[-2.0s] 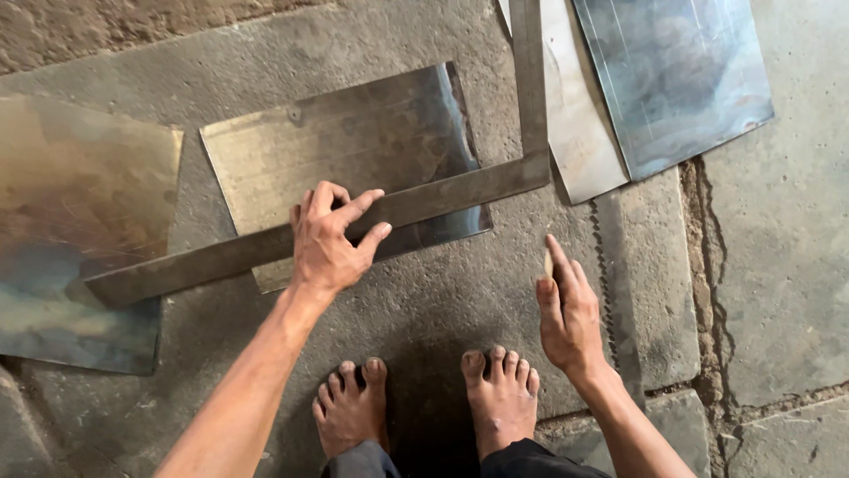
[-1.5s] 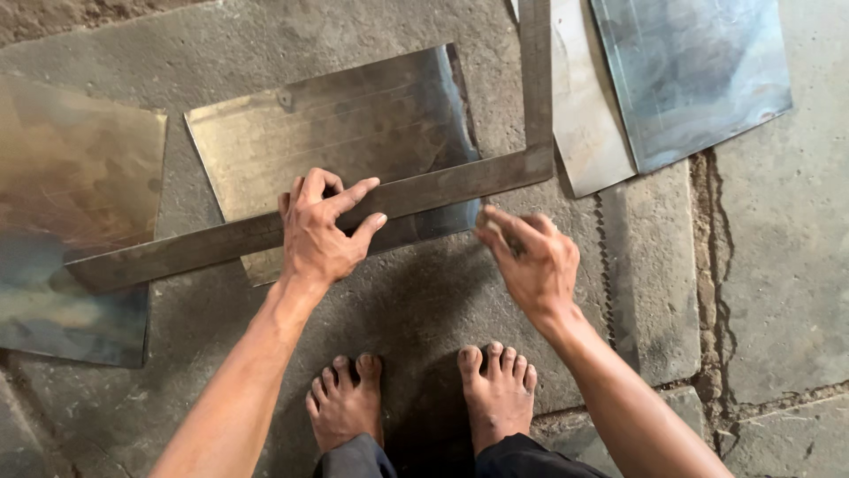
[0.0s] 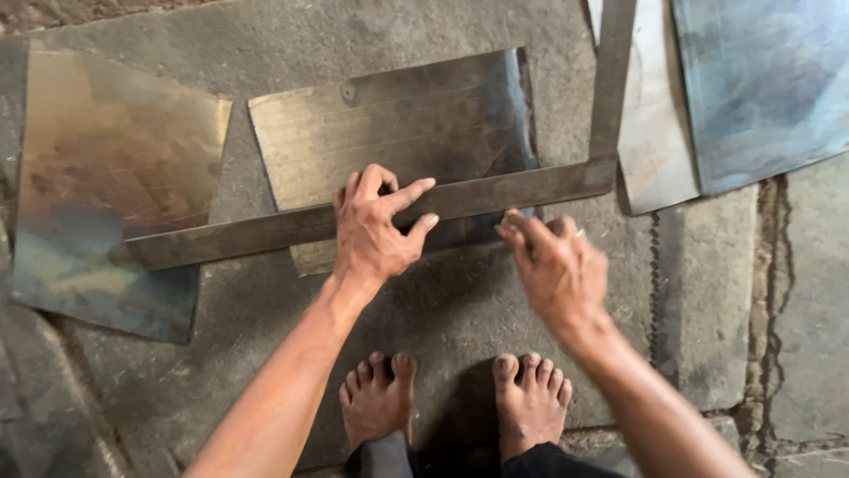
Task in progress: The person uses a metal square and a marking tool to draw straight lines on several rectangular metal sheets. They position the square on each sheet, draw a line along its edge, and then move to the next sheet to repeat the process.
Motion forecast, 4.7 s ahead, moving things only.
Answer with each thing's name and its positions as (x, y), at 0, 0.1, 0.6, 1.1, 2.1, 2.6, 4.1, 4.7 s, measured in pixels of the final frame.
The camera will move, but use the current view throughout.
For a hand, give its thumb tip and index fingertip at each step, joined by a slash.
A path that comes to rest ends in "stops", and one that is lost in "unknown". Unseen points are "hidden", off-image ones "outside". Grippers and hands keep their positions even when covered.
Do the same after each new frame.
L-shaped metal square: (431, 203) (432, 203) (403, 110) (411, 113) (410, 116) (412, 115) (355, 291) (351, 290)
small pale marking tool: (508, 231) (509, 219) (519, 309) (524, 264) (518, 136) (499, 141) (459, 285) (459, 286)
left hand: (432, 225)/(428, 187) (433, 222)/(429, 183) (417, 136)/(408, 92) (415, 140)/(410, 93) (419, 141)/(414, 94) (420, 142)/(413, 99) (303, 318)/(270, 289) (303, 318)/(273, 289)
right hand: (503, 229)/(512, 209) (504, 236)/(524, 231) (506, 319)/(510, 303) (516, 274)/(519, 257) (529, 151)/(544, 147) (495, 153)/(505, 134) (474, 300)/(464, 253) (475, 300)/(465, 254)

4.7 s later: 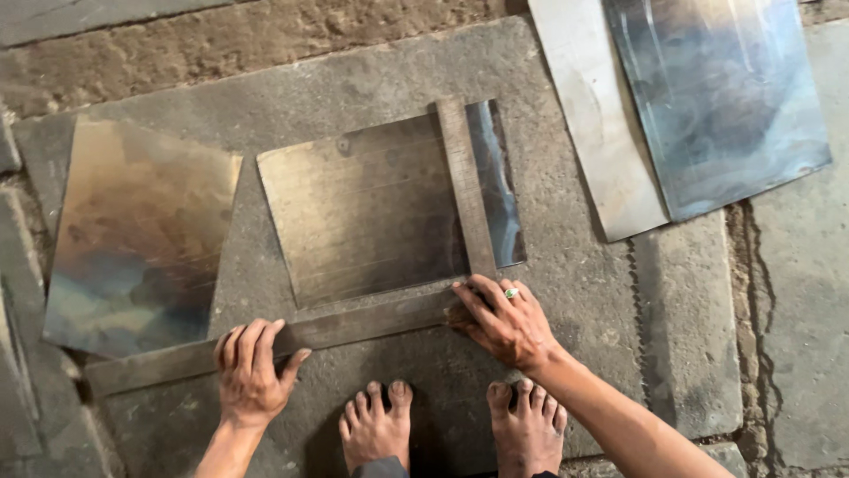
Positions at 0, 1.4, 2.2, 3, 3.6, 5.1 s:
L-shaped metal square: (352, 323) (324, 333) (373, 318) (372, 314) stops
small pale marking tool: (454, 316) hidden (461, 307) (461, 305) (463, 297) (466, 289)
left hand: (307, 351)/(278, 324) (481, 268)/(458, 148) (330, 344)/(302, 317) (330, 342)/(301, 313) (332, 335)/(303, 306) (411, 221)/(351, 160)
right hand: (470, 329)/(458, 285) (532, 335)/(510, 275) (479, 320)/(478, 277) (474, 316)/(478, 274) (472, 310)/(479, 268) (519, 318)/(495, 275)

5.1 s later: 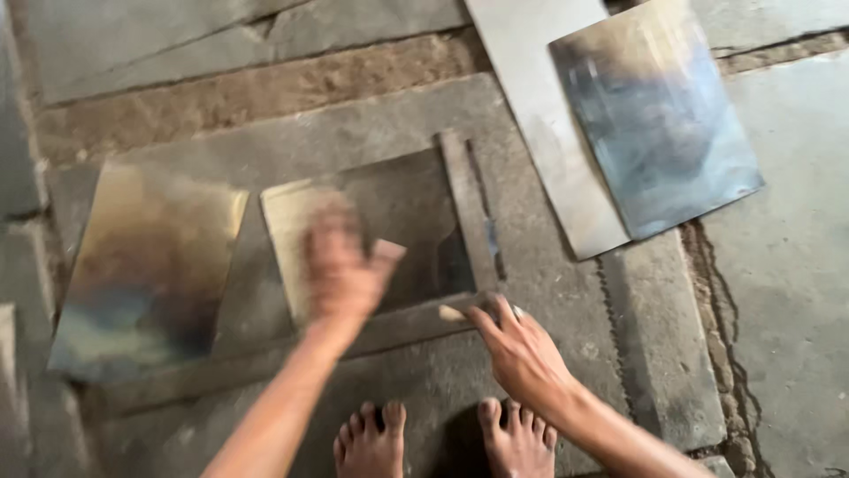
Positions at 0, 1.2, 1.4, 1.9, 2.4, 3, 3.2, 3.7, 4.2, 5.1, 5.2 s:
L-shaped metal square: (358, 339) (356, 233) (352, 231) (349, 233) (347, 232) (344, 233) (347, 233) (346, 233) (348, 232) (353, 228) (357, 256)
small pale marking tool: (452, 313) (427, 186) (426, 180) (404, 252) (389, 258) (388, 253) (381, 256) (384, 255) (385, 264) (387, 280) (388, 282)
left hand: (400, 250)/(345, 197) (320, 273)/(319, 235) (317, 264)/(318, 228) (328, 259)/(322, 225) (341, 256)/(338, 224) (340, 259)/(339, 227) (341, 261)/(340, 228) (341, 259)/(339, 226) (339, 258)/(339, 224) (336, 255)/(332, 222) (341, 278)/(329, 245)
right hand: (503, 339)/(478, 298) (421, 225)/(439, 180) (419, 221)/(438, 177) (421, 267)/(409, 230) (381, 271)/(393, 239) (386, 271)/(392, 234) (382, 267)/(388, 241) (387, 267)/(389, 247) (385, 330)/(399, 313) (370, 356)/(384, 325) (389, 327)/(401, 270)

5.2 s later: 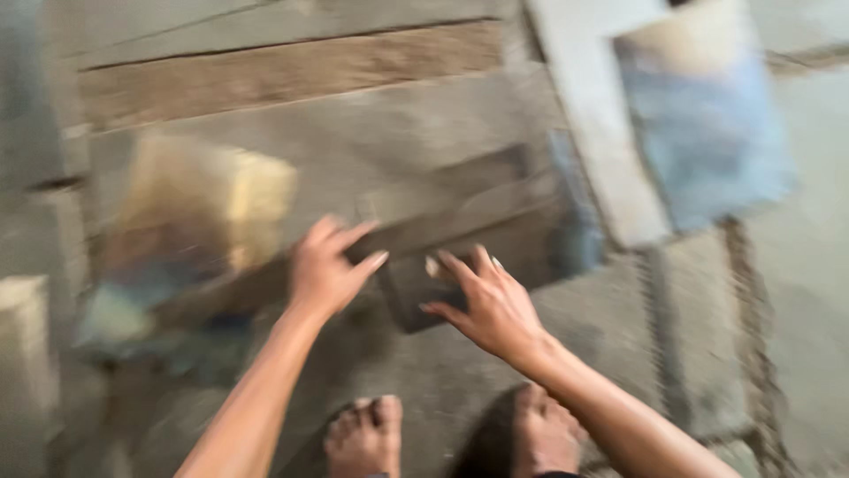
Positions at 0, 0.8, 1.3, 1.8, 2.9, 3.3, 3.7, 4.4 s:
L-shaped metal square: (405, 239) (438, 291) (418, 288) (411, 290) (416, 288) (378, 331) (289, 394) (293, 396)
small pale marking tool: (432, 267) (486, 250) (442, 306) (444, 310) (463, 312) (470, 313) hidden hidden
left hand: (383, 262)/(372, 227) (388, 316)/(383, 283) (406, 311)/(398, 279) (410, 314)/(403, 282) (409, 312)/(400, 280) (380, 353)/(363, 314) (284, 417)/(249, 385) (291, 418)/(256, 393)
right hand: (434, 312)/(446, 256) (479, 283)/(498, 242) (446, 322)/(448, 301) (447, 320)/(447, 300) (449, 386)/(454, 370) (458, 338)/(466, 288) (407, 377)/(402, 339) (415, 380)/(407, 343)

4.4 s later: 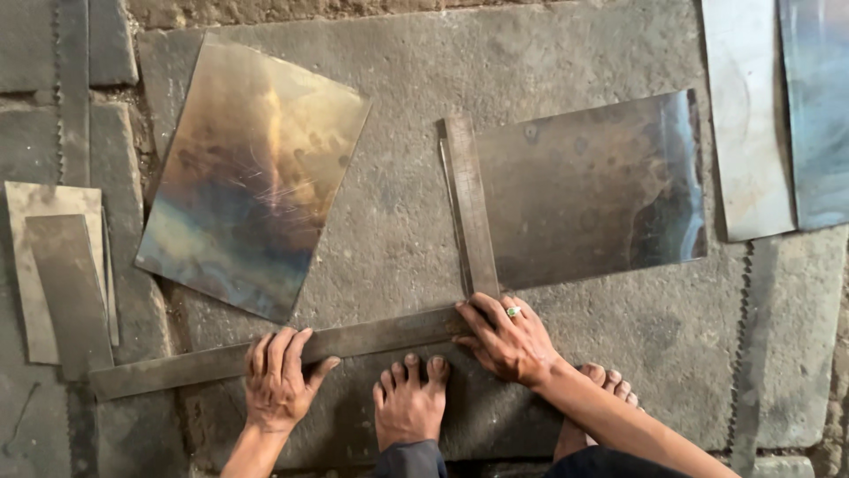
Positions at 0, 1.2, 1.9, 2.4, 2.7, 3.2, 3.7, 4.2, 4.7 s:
L-shaped metal square: (345, 341) (327, 347) (352, 339) (353, 342) (349, 341) (322, 350) (335, 343) (304, 334) (304, 334)
small pale marking tool: hidden hidden (452, 334) (453, 335) (452, 331) (514, 236) (607, 209) (699, 182) (695, 152)
dark metal sheet with narrow blue edge: (577, 191) (577, 191) (577, 191) (577, 191) (577, 191) (577, 191) (577, 191) (543, 192) (545, 194)
left hand: (336, 359)/(304, 331) (479, 298)/(461, 183) (323, 359)/(296, 332) (330, 362)/(301, 335) (329, 358)/(302, 328) (442, 282)/(428, 228) (486, 280)/(467, 173) (464, 304)/(470, 236) (456, 301)/(462, 245)
right hand: (463, 342)/(461, 304) (508, 285)/(498, 206) (476, 342)/(467, 302) (473, 340)/(471, 303) (471, 339)/(471, 300) (529, 268)/(524, 227) (528, 300)/(514, 240) (681, 214)/(706, 188) (649, 175)/(699, 180)

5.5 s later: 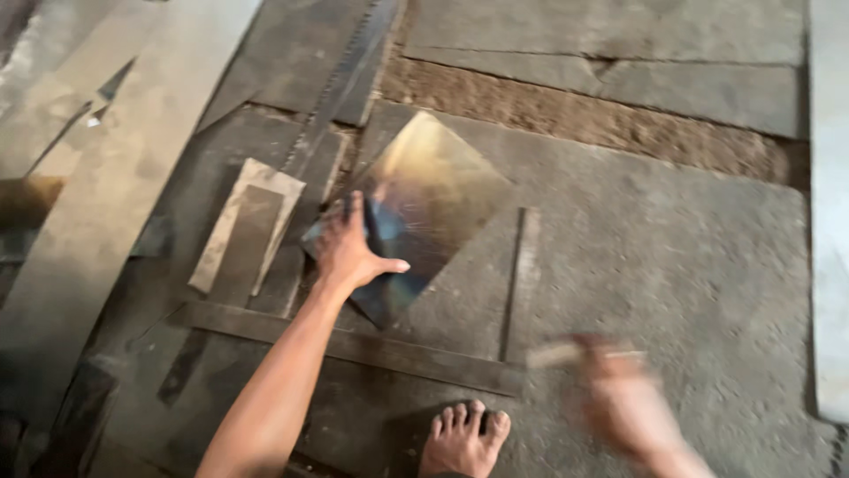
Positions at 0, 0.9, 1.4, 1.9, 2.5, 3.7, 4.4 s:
L-shaped metal square: (385, 352) (423, 376) (538, 449) (610, 455) (620, 295) (608, 296) (601, 287)
small pale marking tool: (550, 355) (517, 384) (621, 458) outside (655, 449) (731, 355) hidden
scratched gold and blue metal sheet: (405, 216) (422, 228) (579, 266) (658, 391) stops
left hand: (405, 271)/(354, 192) (413, 263)/(354, 185) (518, 260)/(499, 213) (555, 455)/(544, 411) (582, 300)/(590, 265) (575, 298)/(587, 271) (565, 304)/(578, 273)
right hand: (576, 378)/(586, 339) (547, 415)/(543, 372) outside outside (665, 473)/(657, 442) (727, 364)/(744, 357) outside

